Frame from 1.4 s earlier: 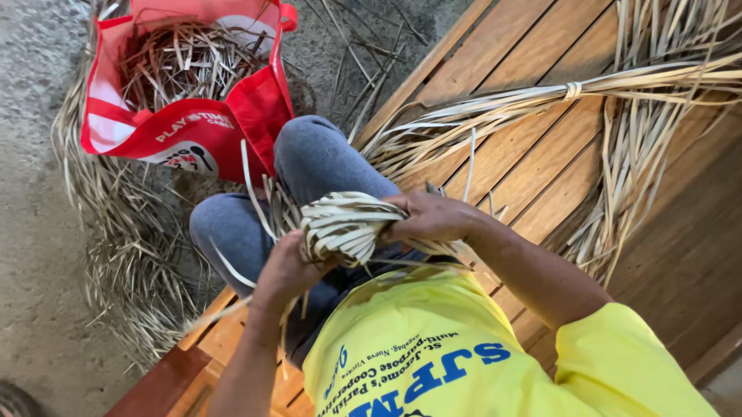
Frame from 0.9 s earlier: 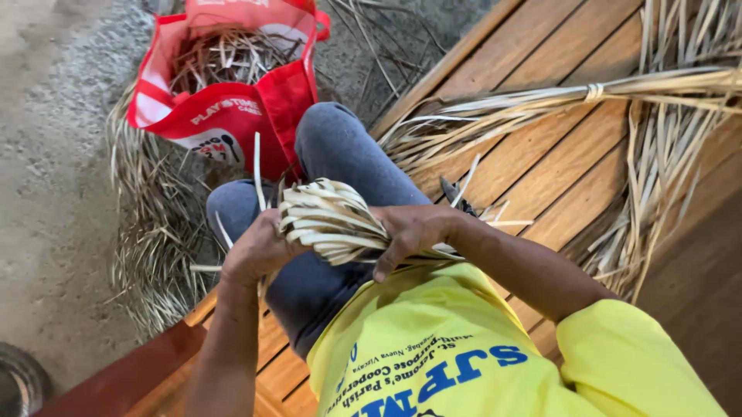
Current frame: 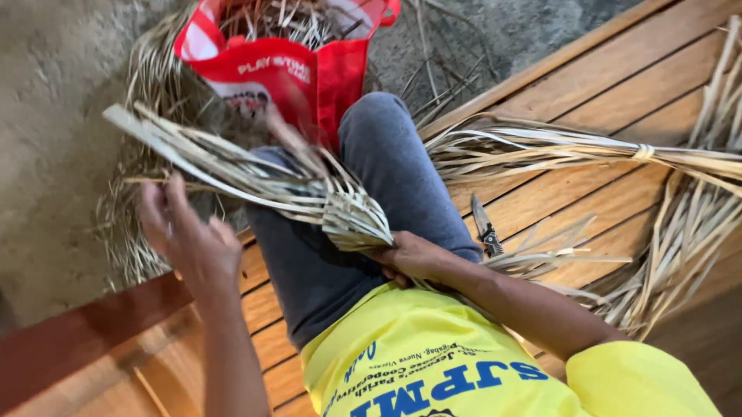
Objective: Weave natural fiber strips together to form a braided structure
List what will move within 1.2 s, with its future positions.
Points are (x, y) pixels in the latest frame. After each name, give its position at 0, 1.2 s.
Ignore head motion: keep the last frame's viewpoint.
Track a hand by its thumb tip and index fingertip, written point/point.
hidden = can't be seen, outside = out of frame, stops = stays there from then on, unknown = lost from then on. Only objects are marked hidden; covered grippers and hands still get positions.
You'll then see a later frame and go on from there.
left hand: (213, 218)/(176, 174) (322, 224)/(321, 218)
right hand: (375, 257)/(376, 260) (512, 307)/(512, 307)

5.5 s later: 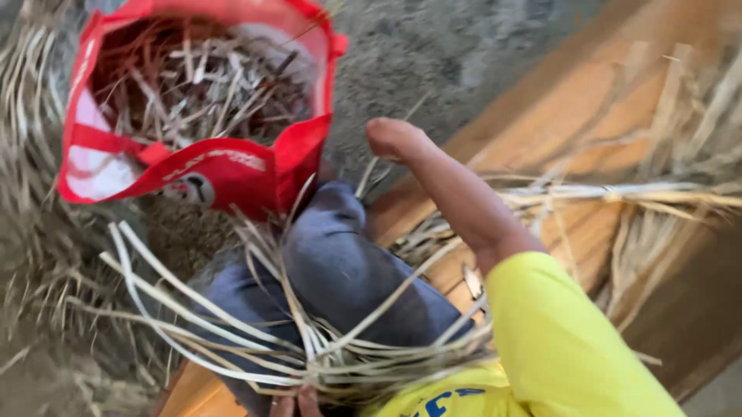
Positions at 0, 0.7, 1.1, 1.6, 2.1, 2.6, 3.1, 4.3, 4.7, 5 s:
partly woven bundle of fiber strips: hidden (321, 377) (324, 377) (327, 387) outside outside outside outside outside outside
single tan fiber strip: (383, 151) (383, 151) (385, 148) (386, 107) (360, 228) outside outside outside outside outside
right hand: (376, 150)/(382, 146) (368, 141)/(373, 146) (352, 188)/(357, 194) (391, 114)/(389, 114) outside outside outside/(325, 399) outside outside outside

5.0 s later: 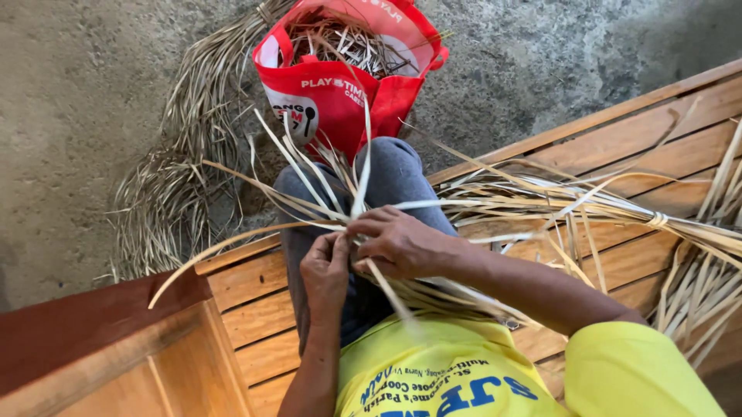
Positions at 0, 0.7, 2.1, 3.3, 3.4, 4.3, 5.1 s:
partly woven bundle of fiber strips: (359, 237) (363, 245) (366, 250) (369, 246) (371, 246) (372, 248) (362, 256)
single tan fiber strip: (261, 231) (272, 225) (258, 205) (262, 213) (256, 209) (268, 210) hidden
right hand: (358, 264)/(366, 255) (359, 252)/(370, 251) (357, 239)/(372, 236) (335, 226)/(348, 222) (348, 230)/(358, 223) (362, 231)/(379, 226) (358, 234)/(364, 238)

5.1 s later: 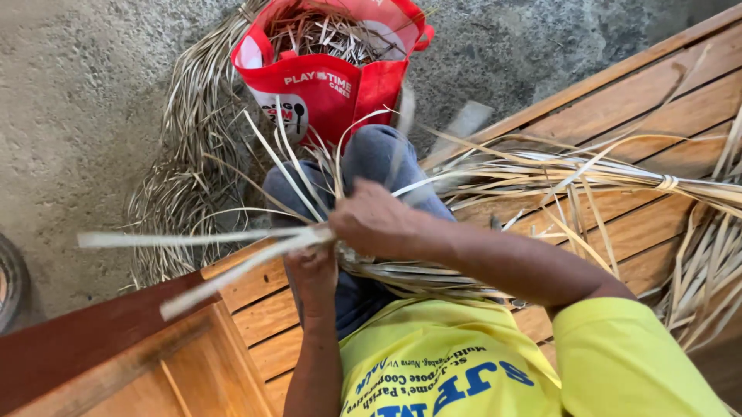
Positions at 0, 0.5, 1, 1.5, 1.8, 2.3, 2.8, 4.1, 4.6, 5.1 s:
partly woven bundle of fiber strips: (354, 250) (360, 240) (354, 231) (353, 241) (349, 233) (351, 243) (347, 247) (348, 247) (345, 246) (345, 254)
single long pale fiber strip: hidden hidden hidden (591, 163) (591, 163) (591, 163) (591, 163) (591, 163) (621, 141) (474, 115)
left hand: (336, 231)/(331, 237) (331, 232)/(327, 229) (342, 224)/(335, 213) (315, 213)/(312, 210) (317, 214)/(316, 214) (182, 228)/(106, 264) (334, 247)/(325, 248) (323, 248)/(319, 255) (326, 250)/(320, 250) (352, 262)/(312, 260)
right hand: (346, 229)/(353, 232) (387, 278)/(391, 225) (351, 260)/(341, 230) (394, 284)/(380, 259) (357, 279)/(355, 245) (368, 276)/(358, 264) (347, 252)/(347, 236) (601, 220)/(595, 215) (613, 202)/(607, 190) (384, 229)/(361, 225)

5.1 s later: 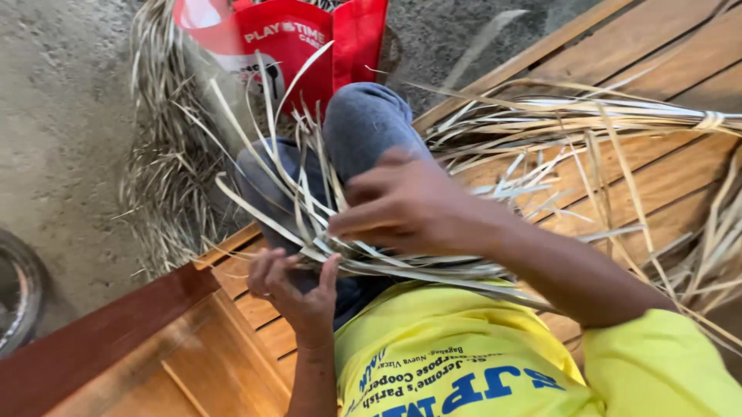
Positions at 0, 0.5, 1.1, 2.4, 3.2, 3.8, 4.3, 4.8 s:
single long pale fiber strip: (458, 75) (396, 130) (394, 133) (397, 134) (411, 111) (415, 112) (418, 110) (414, 105)
left hand: (337, 255)/(290, 258) (302, 234)/(291, 221) (302, 239)/(292, 235) (284, 255)/(284, 252) (288, 247)/(282, 244) (283, 252)/(287, 244) (293, 238)/(288, 230) (294, 240)/(293, 237)
right hand: (363, 223)/(335, 221) (322, 241)/(310, 238) (315, 230)/(321, 223) (284, 232)/(293, 242) (298, 236)/(305, 239) (301, 234)/(305, 235) (300, 228)/(301, 227) (291, 223)/(301, 221)

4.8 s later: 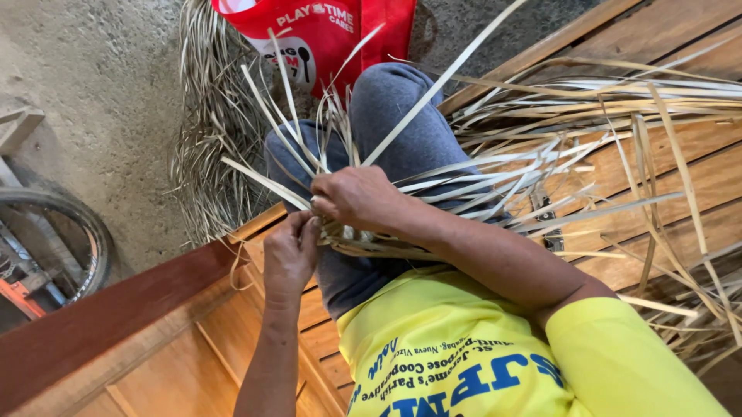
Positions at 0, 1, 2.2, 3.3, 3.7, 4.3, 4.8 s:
single long pale fiber strip: (438, 87) (433, 92) (400, 98) (396, 111) (393, 105) (425, 95) (417, 102)
left hand: (315, 221)/(316, 217) (320, 229)/(318, 229) (326, 239)/(318, 239) (323, 230)/(323, 236) (330, 234)/(324, 240) (323, 231)/(324, 236) (333, 229)/(327, 237)
right hand: (311, 203)/(323, 202) (313, 207)/(330, 216) (307, 250)/(337, 238) (335, 240)/(345, 247) (314, 219)/(323, 233) (313, 227)/(332, 225) (321, 248)/(325, 240)

